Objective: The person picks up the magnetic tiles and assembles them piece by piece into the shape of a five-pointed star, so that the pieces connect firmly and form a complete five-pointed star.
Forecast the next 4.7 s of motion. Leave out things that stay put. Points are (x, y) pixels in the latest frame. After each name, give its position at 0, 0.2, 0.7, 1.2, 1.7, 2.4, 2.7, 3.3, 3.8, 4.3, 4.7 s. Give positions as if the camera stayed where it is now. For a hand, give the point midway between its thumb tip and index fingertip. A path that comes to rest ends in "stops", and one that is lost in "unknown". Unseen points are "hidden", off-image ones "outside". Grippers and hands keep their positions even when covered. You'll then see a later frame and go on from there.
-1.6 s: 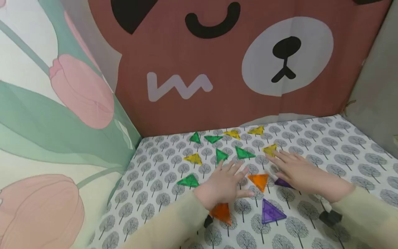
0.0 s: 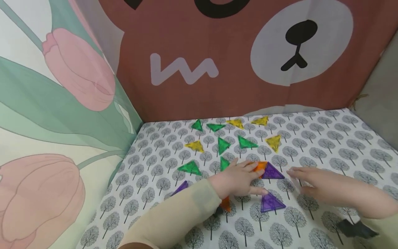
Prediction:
purple triangular tile: (271, 203) (271, 203) (267, 201) (272, 194) (274, 186) (276, 184) (276, 185) (277, 184) (280, 177) (279, 173) (279, 172)
right hand: (294, 184) (306, 195) (277, 226) (279, 216) (280, 200) (280, 191) (281, 189) (282, 192) (280, 199) (283, 192) (283, 192)

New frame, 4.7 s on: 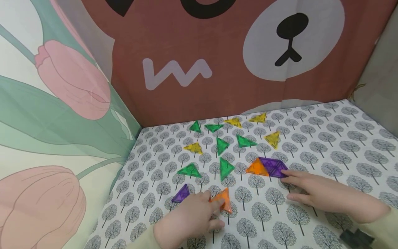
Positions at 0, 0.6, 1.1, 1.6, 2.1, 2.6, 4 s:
orange triangular tile: (223, 200) (237, 201) (257, 192) (259, 185) (258, 181) stops
purple triangular tile: (182, 195) (182, 195) (182, 195) (182, 195) (182, 195) (182, 195) (210, 205)
left hand: (228, 213) (247, 226) (260, 210) (262, 199) (262, 195) (214, 179) (213, 204)

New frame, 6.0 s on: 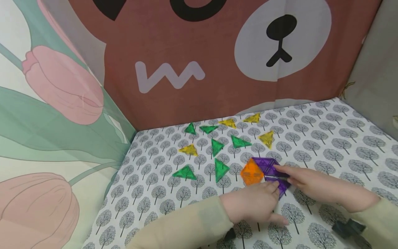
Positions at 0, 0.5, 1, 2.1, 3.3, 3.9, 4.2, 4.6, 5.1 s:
purple triangular tile: (280, 185) (276, 176) stops
green triangular tile: (185, 173) (185, 173) (185, 173) (186, 174) (196, 170) (201, 173) stops
green triangular tile: (220, 169) (220, 169) (220, 169) (220, 169) (217, 172) (213, 172) stops
left hand: (288, 206) (273, 203) (265, 201) (186, 173) (198, 173) (201, 171) (201, 172) (202, 172) (196, 160)
right hand: (282, 173) (281, 175) (280, 175) (237, 173) (224, 179) (219, 180) (218, 181) unknown

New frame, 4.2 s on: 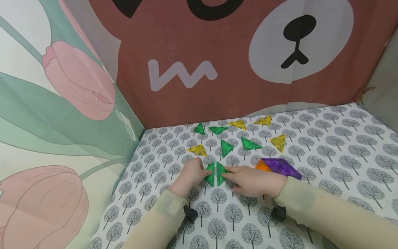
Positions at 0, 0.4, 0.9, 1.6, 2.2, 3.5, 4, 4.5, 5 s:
yellow triangular tile: (198, 150) (198, 150) (198, 150) (201, 150) (207, 148) stops
green triangular tile: (226, 148) (226, 148) (226, 148) (225, 148) (222, 149) (218, 148) stops
left hand: (210, 173) (211, 173) (204, 160) (202, 149) (208, 149) (209, 150) (214, 141) (244, 143) (250, 143)

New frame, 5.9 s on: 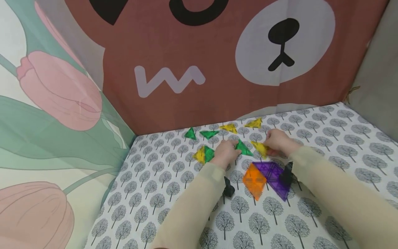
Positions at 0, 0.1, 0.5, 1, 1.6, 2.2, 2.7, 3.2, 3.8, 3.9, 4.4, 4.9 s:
yellow triangular tile: (260, 148) (257, 148) (256, 147) (252, 147) stops
left hand: (242, 146) (242, 146) (242, 145) (243, 146) (239, 143) (184, 141) (189, 136) (191, 138) (192, 137) (193, 137) stops
right hand: (268, 144) (266, 144) (260, 148) (259, 150) (261, 147) (243, 138) (213, 135) (206, 139) stops

